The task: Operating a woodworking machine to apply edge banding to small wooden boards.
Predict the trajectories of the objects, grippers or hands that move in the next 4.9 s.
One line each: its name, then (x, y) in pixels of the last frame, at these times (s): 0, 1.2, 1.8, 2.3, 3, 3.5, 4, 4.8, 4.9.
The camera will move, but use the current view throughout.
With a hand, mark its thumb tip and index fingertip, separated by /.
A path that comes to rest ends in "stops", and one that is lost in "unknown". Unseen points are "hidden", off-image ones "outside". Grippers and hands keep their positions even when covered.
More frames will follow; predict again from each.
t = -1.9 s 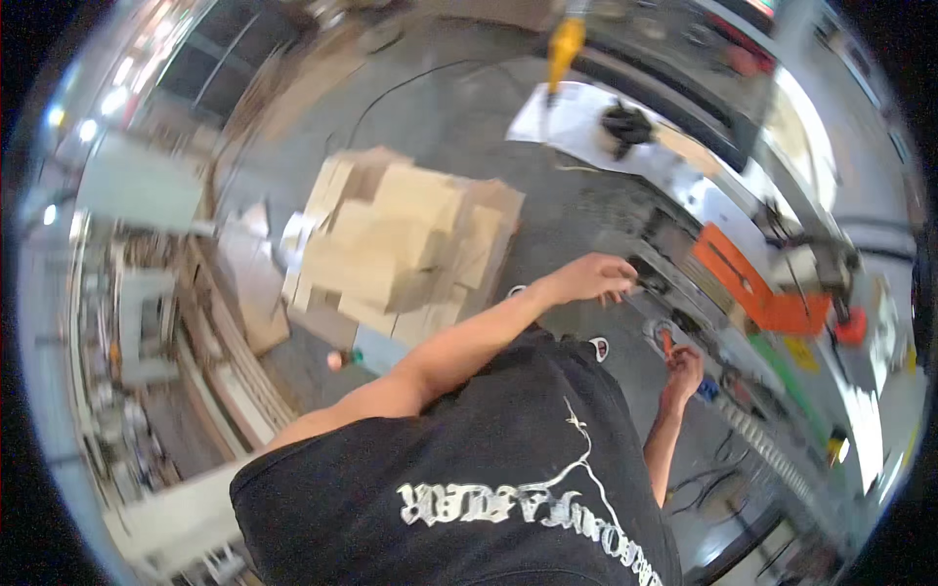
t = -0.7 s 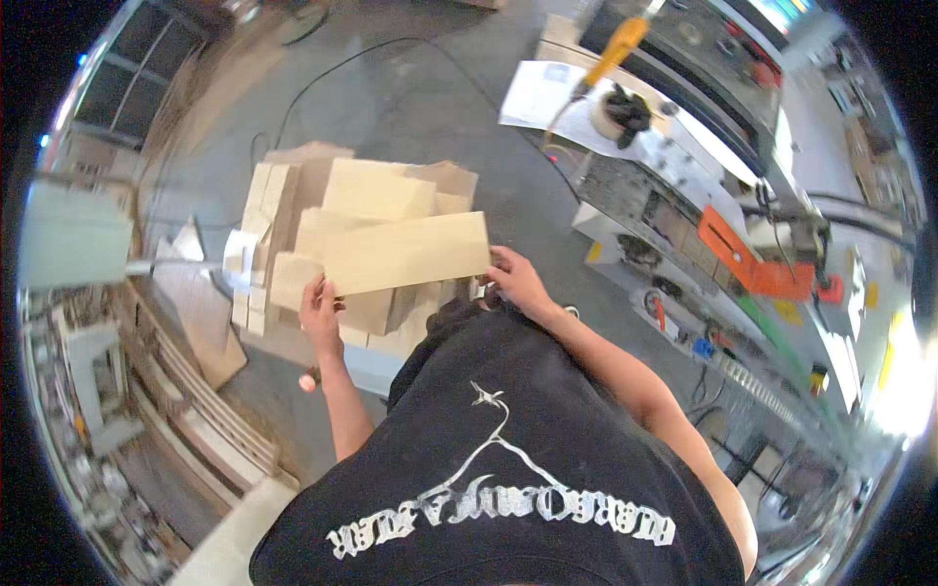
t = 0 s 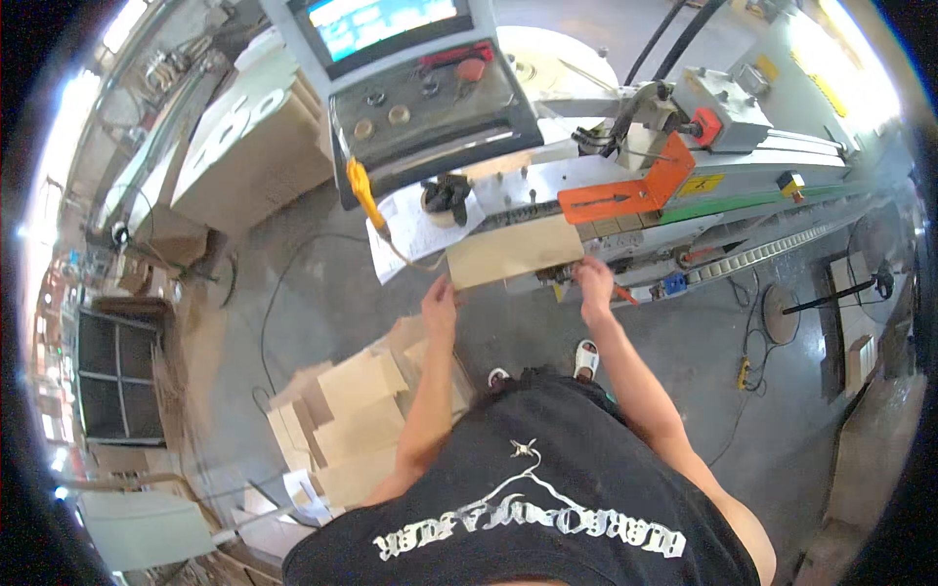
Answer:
small light wooden board: (514, 251) (637, 221) hidden hidden hidden hidden hidden hidden hidden
small light wooden board: hidden hidden (366, 428) (374, 466) (417, 420) (521, 258) (529, 237) (624, 224) (629, 222)
left hand: (449, 284)/(445, 275) (597, 266)/(573, 241) (453, 323)/(454, 323) (341, 481)/(327, 489) (375, 450)/(373, 456) (462, 275)/(457, 276) (473, 281)/(458, 273) (590, 253)/(582, 242) (595, 257)/(586, 245)
right hand: (580, 269)/(579, 256) (654, 236)/(653, 227) (564, 307)/(554, 309) (462, 403)/(460, 407) (471, 379)/(456, 357) (583, 245)/(585, 230) (564, 267)/(563, 250) (655, 241)/(659, 230) (660, 246)/(663, 234)

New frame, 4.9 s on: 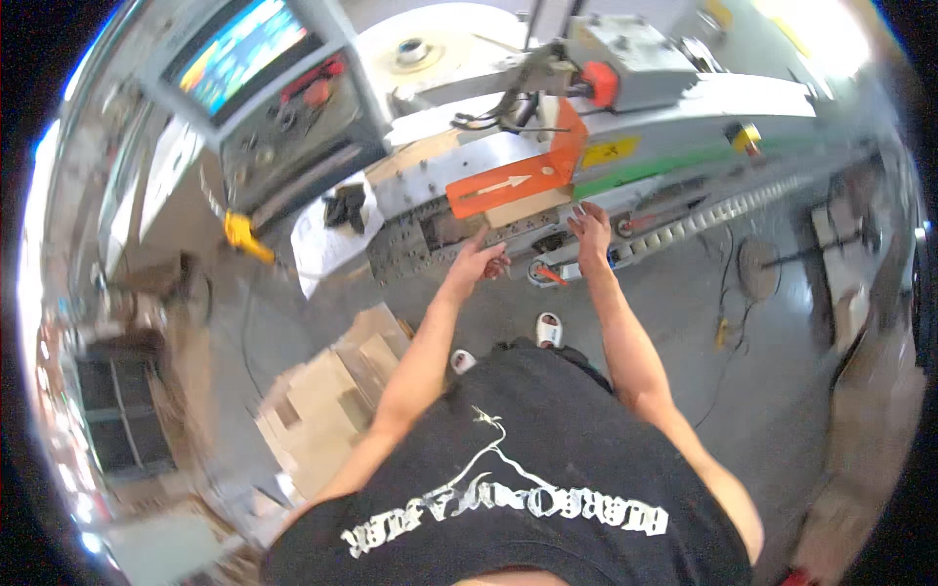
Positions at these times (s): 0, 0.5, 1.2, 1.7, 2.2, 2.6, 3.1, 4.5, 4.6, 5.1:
small light wooden board: hidden (314, 441) (337, 458) (347, 392) (416, 250) (428, 236) (461, 221) hidden hidden hidden
small light wooden board: hidden hidden hidden hidden hidden hidden hidden (347, 464) (350, 454) (384, 453)
left hand: (501, 246)/(497, 232) (359, 348)/(360, 345) (333, 482)/(333, 486) (326, 430)/(324, 425) (374, 276)/(375, 268) (392, 286)/(380, 275) (424, 260)/(422, 253) (305, 482)/(300, 485) (318, 471)/(313, 475) (349, 476)/(347, 482)
right hand: (583, 221)/(587, 207) (494, 308)/(487, 304) (380, 410)/(375, 405) (406, 352)/(393, 331) (484, 229)/(493, 216) (470, 261)/(472, 240) (507, 231)/(509, 219) (415, 384)/(413, 386) (404, 393)/(404, 393) (414, 410)/(412, 412)

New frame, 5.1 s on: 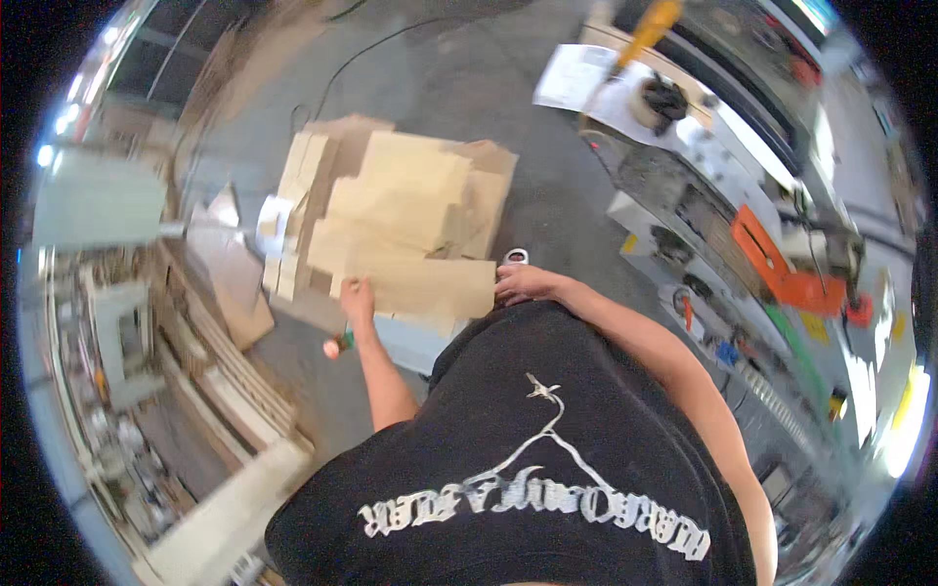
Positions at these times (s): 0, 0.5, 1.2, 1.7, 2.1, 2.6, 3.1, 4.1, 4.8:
small light wooden board: (421, 287) (556, 197) (658, 195) (677, 196) (716, 245) hidden hidden hidden hidden
small light wooden board: hidden hidden hidden hidden hidden (401, 218) (381, 255) (405, 257) (667, 207)
left hand: (366, 277)/(356, 278) (483, 155)/(478, 152) (593, 188)/(583, 169) (623, 175)/(620, 173) (692, 242)/(693, 235) (639, 243)/(639, 241) (327, 237)/(308, 236) (340, 280)/(335, 280) (585, 172)/(582, 160)
right hand: (496, 285)/(485, 281) (615, 249)/(619, 231) (667, 262)/(678, 246) (696, 253)/(704, 244) (742, 296)/(747, 290) (672, 295)/(673, 285) (560, 245)/(552, 241) (473, 269)/(465, 243) (703, 259)/(703, 247)

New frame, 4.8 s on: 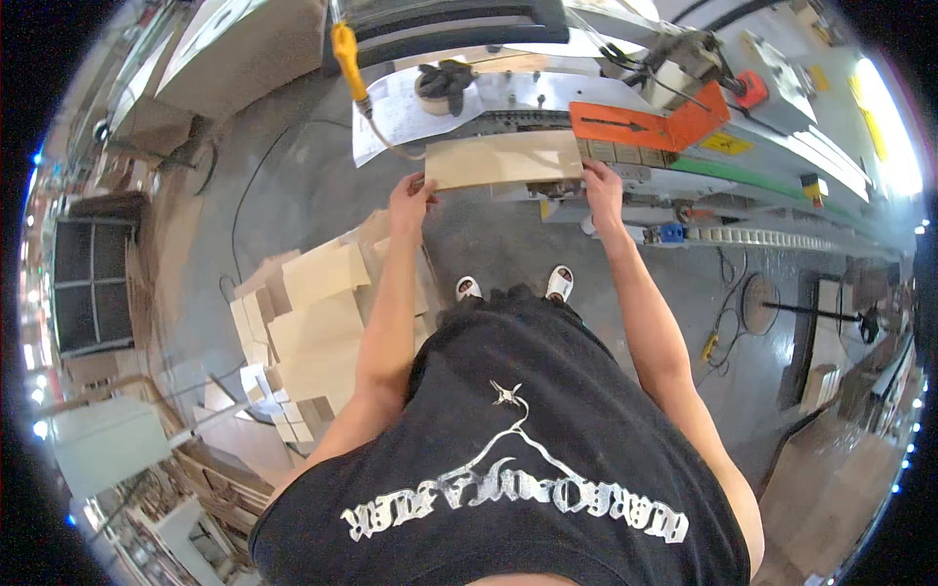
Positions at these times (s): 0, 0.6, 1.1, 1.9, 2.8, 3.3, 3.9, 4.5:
small light wooden board: (503, 160) (519, 137) (610, 144) hidden hidden hidden hidden hidden
small light wooden board: hidden hidden hidden (323, 364) (366, 366) (423, 224) (537, 143) (564, 137)
left hand: (432, 184)/(426, 176) (446, 166)/(443, 165) (543, 164)/(541, 160) (388, 221)/(383, 212) (333, 378)/(325, 388) (358, 252)/(354, 253) (453, 170)/(434, 158) (497, 175)/(483, 162)
right hand: (584, 173)/(579, 164) (543, 176)/(543, 161) (625, 170)/(626, 163) (552, 226)/(540, 224) (420, 327)/(413, 322) (513, 207)/(506, 194) (595, 186)/(598, 174) (578, 171)/(581, 160)

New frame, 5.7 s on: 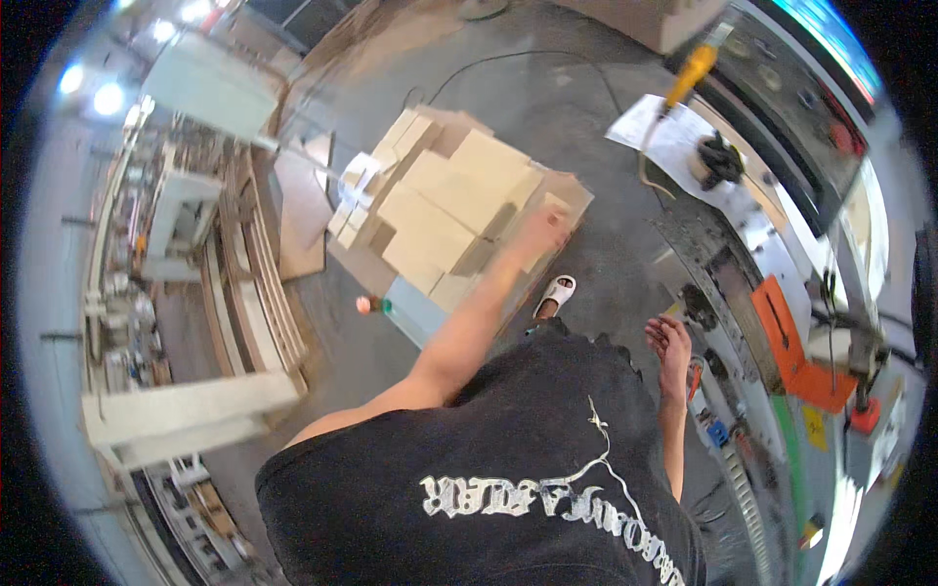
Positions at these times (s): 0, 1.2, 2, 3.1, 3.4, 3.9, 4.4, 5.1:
small light wooden board: (428, 226) (484, 249) (721, 264) (753, 315) (762, 345) hidden hidden hidden
small light wooden board: hidden hidden hidden hidden hidden (437, 230) (442, 245) (485, 213)
left hand: (570, 224)/(569, 219) (428, 260)/(423, 258) (632, 200)/(632, 188) (694, 269)/(698, 258) (721, 314)/(727, 309) (602, 219)/(602, 212) (415, 222)/(392, 216) (414, 196)/(417, 195)
right hand: (667, 326)/(662, 316) (548, 285)/(554, 268) (720, 320)/(740, 313) (738, 353)/(746, 353) (751, 383)/(759, 380) (693, 363)/(694, 358) (614, 263)/(609, 259) (630, 306)/(626, 301)

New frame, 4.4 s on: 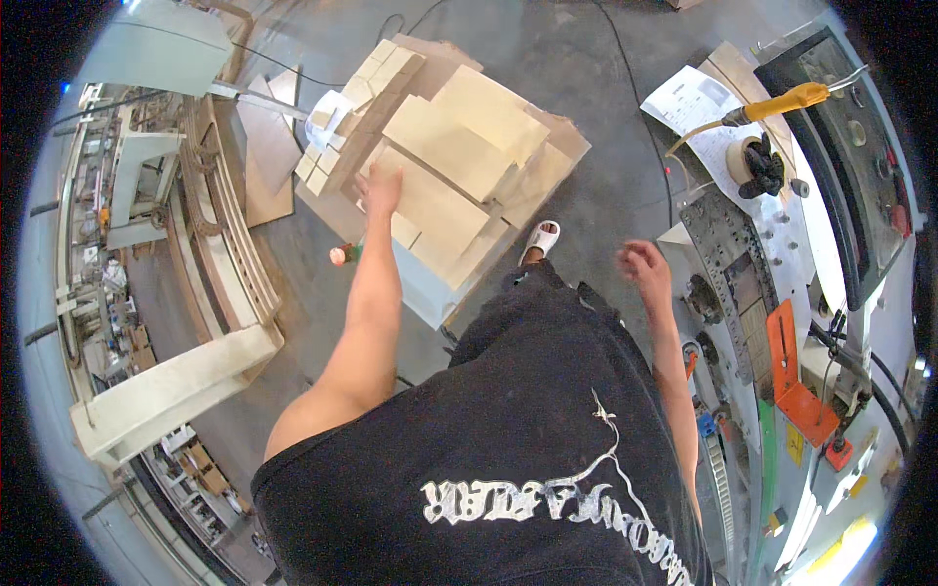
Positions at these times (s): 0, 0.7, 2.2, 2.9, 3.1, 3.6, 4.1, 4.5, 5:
small light wooden board: (431, 202) (493, 183) (761, 348) hidden hidden hidden hidden hidden hidden
small light wooden board: hidden hidden hidden (429, 199) (429, 199) (428, 226) (502, 217) (716, 239) (745, 265)
left hand: (399, 173)/(371, 165) (404, 156)/(406, 153) (724, 298)/(732, 292) (575, 160)/(573, 155) (389, 146)/(372, 139) (388, 218)/(370, 217) (395, 188)/(396, 182) (632, 170)/(624, 155) (693, 202)/(690, 184)
right hand: (633, 250)/(627, 243) (644, 298)/(639, 289) (740, 364)/(746, 362) (687, 355)/(688, 346) (677, 322)/(677, 313) (659, 260)/(653, 251) (667, 293)/(660, 284) (672, 287)/(670, 271) (721, 295)/(728, 287)

